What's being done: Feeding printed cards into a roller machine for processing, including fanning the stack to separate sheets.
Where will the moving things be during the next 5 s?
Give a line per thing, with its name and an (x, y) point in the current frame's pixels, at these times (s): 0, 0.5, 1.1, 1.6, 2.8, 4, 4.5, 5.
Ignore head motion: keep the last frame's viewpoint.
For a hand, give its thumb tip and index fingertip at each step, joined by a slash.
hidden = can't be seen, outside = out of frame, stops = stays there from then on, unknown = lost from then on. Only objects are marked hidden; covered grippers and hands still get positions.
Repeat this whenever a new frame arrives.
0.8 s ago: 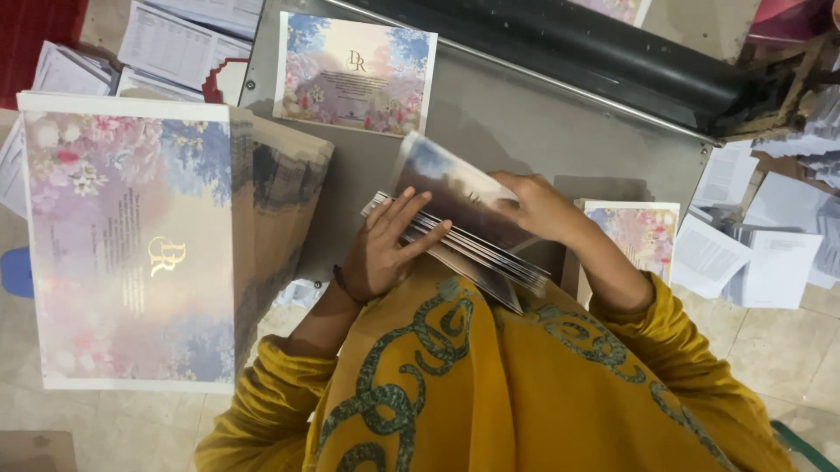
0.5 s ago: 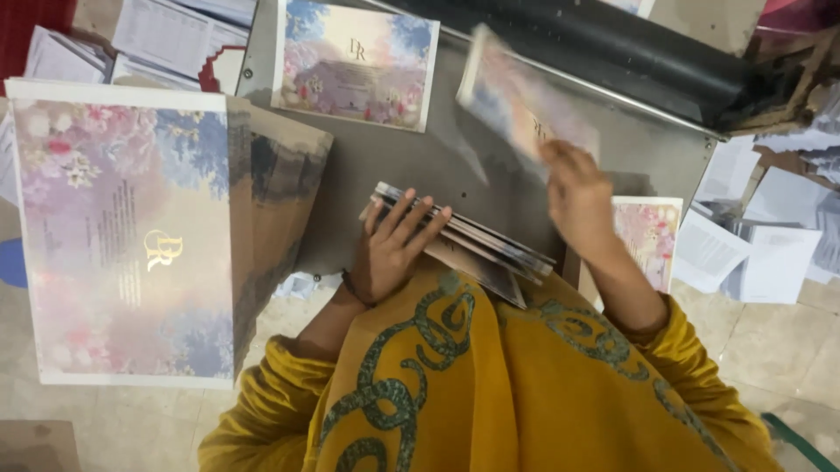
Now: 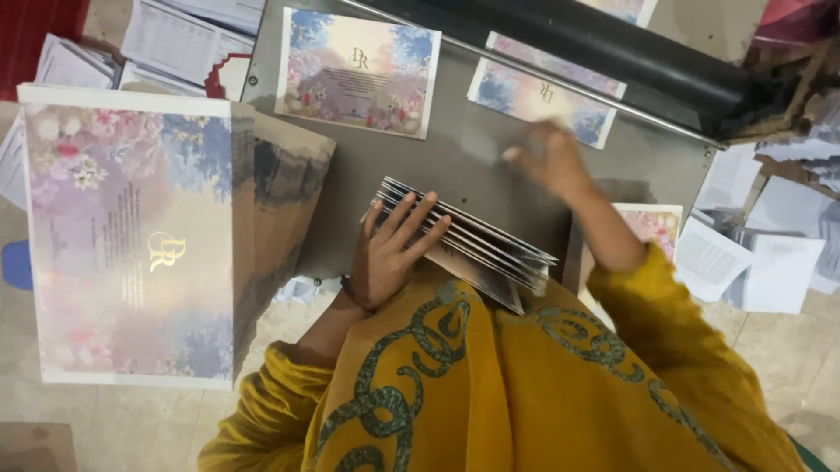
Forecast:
stack of floral printed cards: (462, 243) (459, 249) (460, 244) (459, 249) (458, 251) (472, 257) (473, 247) (532, 112)
floral printed card: hidden (508, 127) (561, 80) (561, 80) hidden hidden hidden hidden
floral printed card: hidden hidden hidden hidden hidden (504, 141) (545, 96) (569, 64)
left hand: (419, 238)/(450, 220) (422, 241)/(451, 224) (415, 237)/(449, 222) (420, 243)/(449, 224) (428, 238)/(455, 215) (419, 239)/(429, 227) (414, 228)/(420, 214) (400, 175)/(416, 174)
right hand: (510, 153)/(519, 135) (551, 166)/(544, 155) (512, 144)/(524, 128) (554, 181)/(547, 149) (515, 201)/(509, 193) (558, 176)/(541, 156) (543, 131)/(539, 130) (561, 183)/(547, 151)

